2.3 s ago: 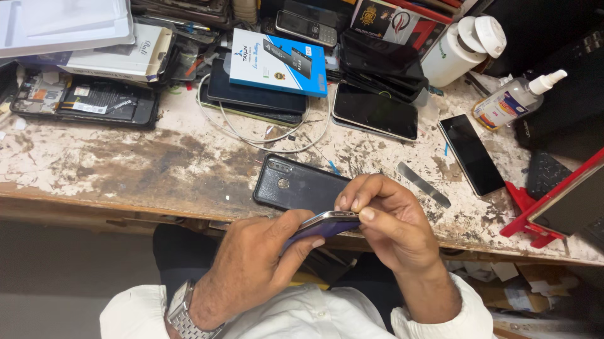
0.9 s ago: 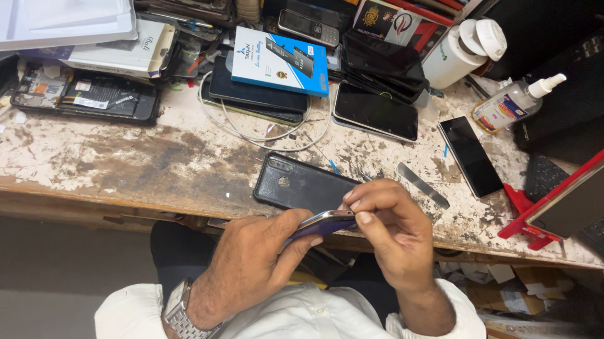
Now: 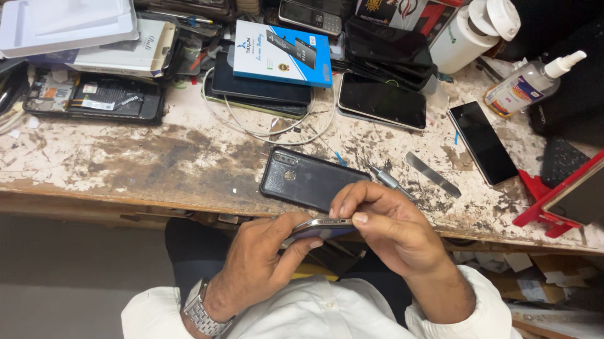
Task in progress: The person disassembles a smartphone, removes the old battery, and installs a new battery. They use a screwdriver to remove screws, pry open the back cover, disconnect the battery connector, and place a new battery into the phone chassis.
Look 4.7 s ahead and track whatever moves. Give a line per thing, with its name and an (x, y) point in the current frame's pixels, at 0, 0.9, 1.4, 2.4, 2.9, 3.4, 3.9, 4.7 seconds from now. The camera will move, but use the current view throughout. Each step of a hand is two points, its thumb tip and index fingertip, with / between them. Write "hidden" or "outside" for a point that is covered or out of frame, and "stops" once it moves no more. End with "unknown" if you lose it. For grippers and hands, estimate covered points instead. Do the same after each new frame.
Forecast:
dark blue Vivo smartphone: (319, 231) (310, 224) (308, 223) (310, 223) stops
silver precision screwdriver: (390, 182) (410, 166) (430, 195) (387, 209) (385, 213) (383, 214) (379, 215) (372, 217)
left hand: (316, 243)/(311, 222) (301, 235)/(299, 216) (301, 234)/(297, 218) (302, 234)/(299, 218) (302, 236)/(302, 219) stops
right hand: (361, 219)/(348, 213) (410, 172)/(407, 167) (419, 202)/(434, 180) (385, 219)/(415, 185) (383, 225)/(408, 192) (383, 227)/(407, 194) (377, 236)/(385, 202) (386, 236)/(366, 203)

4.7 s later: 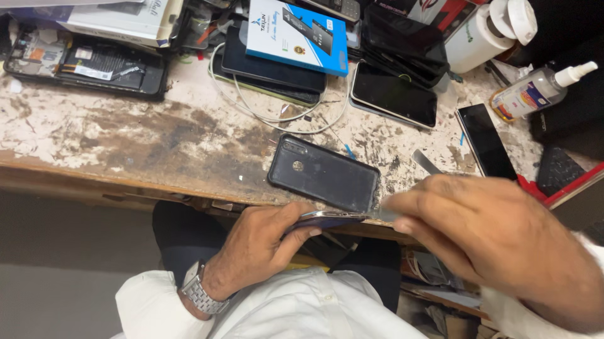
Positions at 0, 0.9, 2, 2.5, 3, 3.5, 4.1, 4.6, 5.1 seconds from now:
dark blue Vivo smartphone: (323, 220) (324, 219) (323, 225) (275, 224) (288, 219) (311, 218) (312, 218) (313, 220) (314, 223)
silver precision screwdriver: (387, 215) (379, 215) (389, 216) (368, 175) (391, 185) (385, 208) (380, 213) (374, 217) (370, 220)
left hand: (315, 233)/(315, 209) (314, 232)/(312, 212) (316, 236)/(314, 217) (273, 213)/(274, 186) (290, 203)/(296, 186) (323, 206)/(323, 191) (317, 196)/(323, 190) stops
right hand: (401, 235)/(383, 200) (403, 240)/(393, 216) (378, 232)/(380, 207) (360, 182)/(367, 166) (382, 195)/(401, 173) (379, 216)/(399, 194) (373, 225)/(399, 207) (369, 225)/(394, 213) (366, 228)/(394, 223)

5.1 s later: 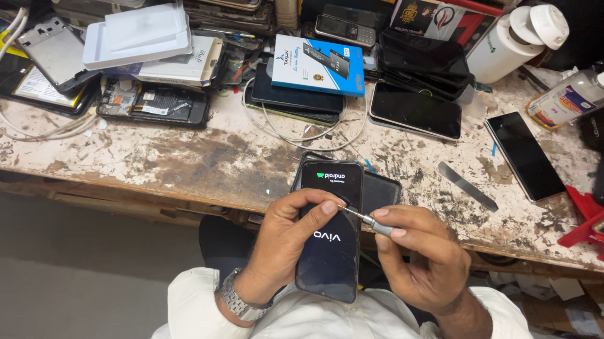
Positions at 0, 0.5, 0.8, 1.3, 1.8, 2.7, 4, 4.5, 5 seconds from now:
dark blue Vivo smartphone: (329, 231) (326, 232) (322, 244) (333, 254) (333, 253) (332, 254) (333, 257) (338, 258) (316, 231)
silver precision screwdriver: (379, 227) (410, 217) (432, 220) (403, 251) (395, 253) (392, 256) (390, 256) (372, 248) (406, 206)
left hand: (331, 207)/(337, 204) (325, 203)/(338, 189) (324, 243)/(325, 194) (328, 264)/(332, 242) (328, 264)/(332, 240) (327, 265)/(333, 242) (328, 266)/(333, 244) (332, 268)/(336, 244) (314, 235)/(314, 211)
right hand: (378, 235)/(401, 229) (406, 229)/(437, 217) (423, 229)/(459, 207) (404, 261)/(422, 237) (399, 264)/(414, 243) (396, 266)/(410, 248) (397, 277)/(387, 241) (382, 264)/(384, 246) (425, 218)/(419, 202)

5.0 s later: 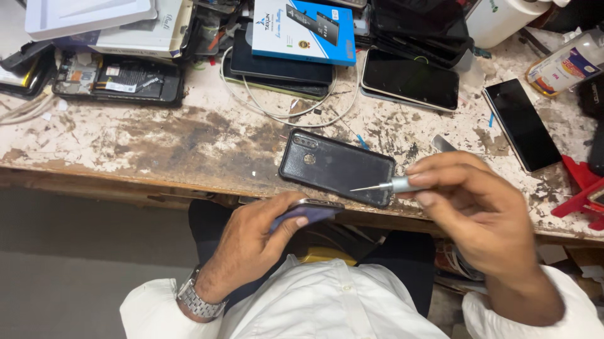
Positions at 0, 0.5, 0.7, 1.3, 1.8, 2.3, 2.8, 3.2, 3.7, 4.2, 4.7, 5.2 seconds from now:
dark blue Vivo smartphone: (307, 214) (307, 211) (308, 210) (308, 210) (308, 209) (306, 210) (307, 211) (308, 210) (304, 211) (304, 214) (310, 191) (347, 186)
silver precision screwdriver: (402, 185) (362, 196) (357, 196) (353, 195) (357, 189) (354, 187) (356, 189) (356, 189) (353, 188) (383, 166) (424, 153) (423, 150)
left hand: (305, 218)/(304, 193) (300, 216)/(304, 195) (301, 216)/(304, 196) (301, 217)/(307, 195) (300, 214)/(303, 195) (300, 215)/(303, 195) (301, 213)/(303, 193) (301, 214)/(300, 193) (300, 214)/(301, 192) (300, 215)/(300, 192) (288, 171)/(283, 148) (307, 210)/(297, 176)
right hand: (422, 197)/(416, 180) (379, 208)/(372, 194) (375, 208)/(368, 195) (368, 210)/(361, 198) (366, 199)/(365, 178) (358, 198)/(360, 171) (360, 203)/(361, 179) (361, 202)/(360, 178) (357, 197)/(363, 177) (387, 174)/(386, 161) (418, 157)/(431, 154) (398, 179)/(413, 141)

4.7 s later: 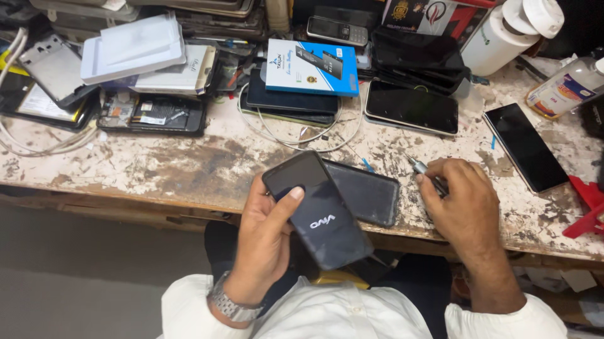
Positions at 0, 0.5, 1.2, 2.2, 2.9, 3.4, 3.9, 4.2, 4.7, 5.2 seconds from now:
dark blue Vivo smartphone: (318, 211) (354, 206) (360, 189) (306, 189) (283, 164) (140, 38) (141, 49) stops
black phone case: (363, 193) (363, 193) (309, 180) (302, 194) (278, 169) hidden hidden hidden hidden hidden
left hand: (297, 192)/(292, 172) (315, 228)/(305, 197) (298, 174)/(284, 170) (255, 173)/(261, 174) (230, 182)/(222, 165) (103, 17)/outside outside outside outside outside
right hand: (421, 179)/(433, 175) (400, 199)/(413, 163) (365, 187)/(361, 153) (356, 174)/(344, 167) (321, 180)/(328, 139) (294, 173)/(297, 137) (319, 167)/(323, 148) (325, 174)/(320, 157) (322, 180)/(321, 166) (320, 179)/(318, 168)

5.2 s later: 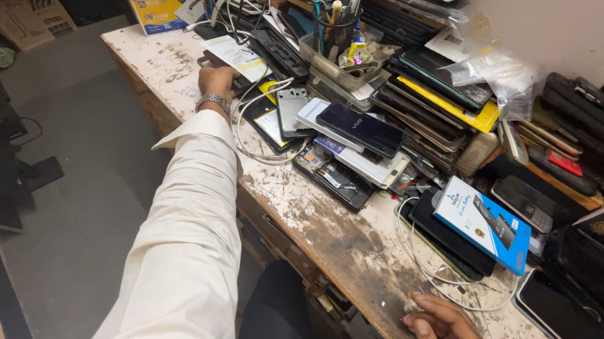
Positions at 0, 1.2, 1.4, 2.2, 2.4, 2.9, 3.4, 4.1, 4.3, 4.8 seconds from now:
red phone back cover: hidden (299, 133) (396, 250) outside outside (498, 324) (506, 324) (503, 337) (504, 335) outside
opened smartphone body with white battery: hidden (294, 147) (389, 257) outside outside outside outside outside outside outside
left hand: (245, 60)/(238, 53) (291, 150)/(285, 137) (385, 277)/(372, 252) outside outside/(414, 327) (438, 299)/(440, 281) (435, 295)/(437, 282) (427, 294)/(430, 281) (425, 293)/(427, 279) (413, 305)/(413, 286)
right hand: (421, 315)/(422, 302) (431, 330)/(442, 307) outside/(481, 338) outside outside outside outside outside outside outside

